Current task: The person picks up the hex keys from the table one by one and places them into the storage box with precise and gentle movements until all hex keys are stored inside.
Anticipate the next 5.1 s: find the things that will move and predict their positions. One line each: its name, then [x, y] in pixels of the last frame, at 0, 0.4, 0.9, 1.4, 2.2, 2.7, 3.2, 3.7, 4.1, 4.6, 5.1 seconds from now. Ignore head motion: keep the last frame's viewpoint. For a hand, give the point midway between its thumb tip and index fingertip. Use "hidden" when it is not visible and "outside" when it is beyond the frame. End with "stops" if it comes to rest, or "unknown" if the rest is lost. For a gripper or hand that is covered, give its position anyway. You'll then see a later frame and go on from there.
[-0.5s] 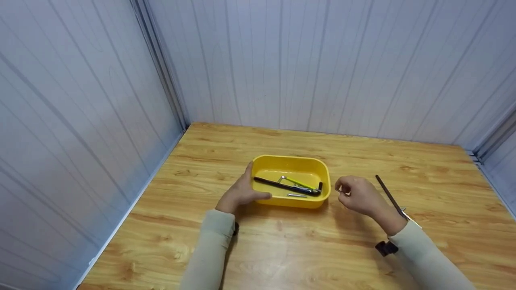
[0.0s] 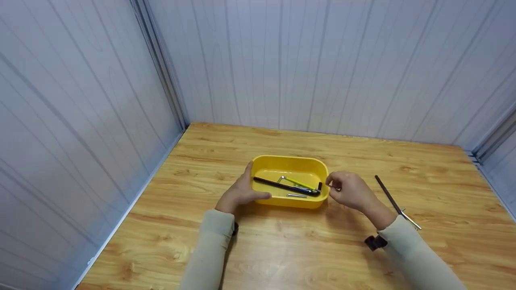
small silver hex key: [333, 187] [325, 182] [315, 180] [307, 181] [301, 184] [301, 186] [300, 187] [300, 187] [300, 187] [299, 187] hidden
right hand: [327, 186] [319, 181] [308, 179] [301, 179] [298, 182] [298, 185] [300, 186] [300, 187] [302, 186] [301, 185] [295, 182]

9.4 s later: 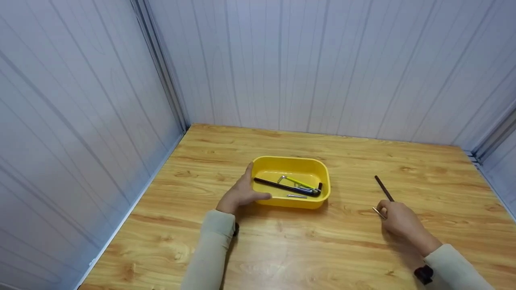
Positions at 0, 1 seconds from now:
right hand: [378, 215] [370, 208]

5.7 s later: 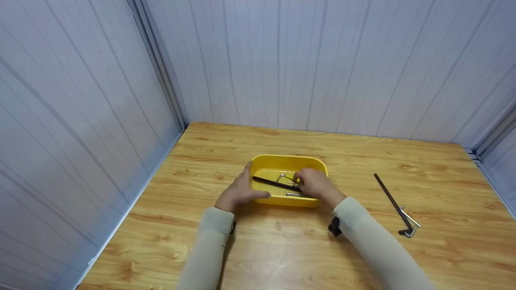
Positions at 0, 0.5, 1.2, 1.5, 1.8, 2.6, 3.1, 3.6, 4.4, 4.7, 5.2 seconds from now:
right hand: [294, 182] [295, 183] [295, 183] [294, 184] [294, 184] [292, 183] [287, 176] [291, 173] [319, 175] [330, 173] [350, 173]

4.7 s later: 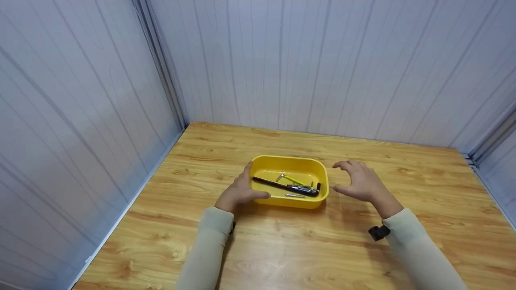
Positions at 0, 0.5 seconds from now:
right hand: [330, 175] [350, 175]

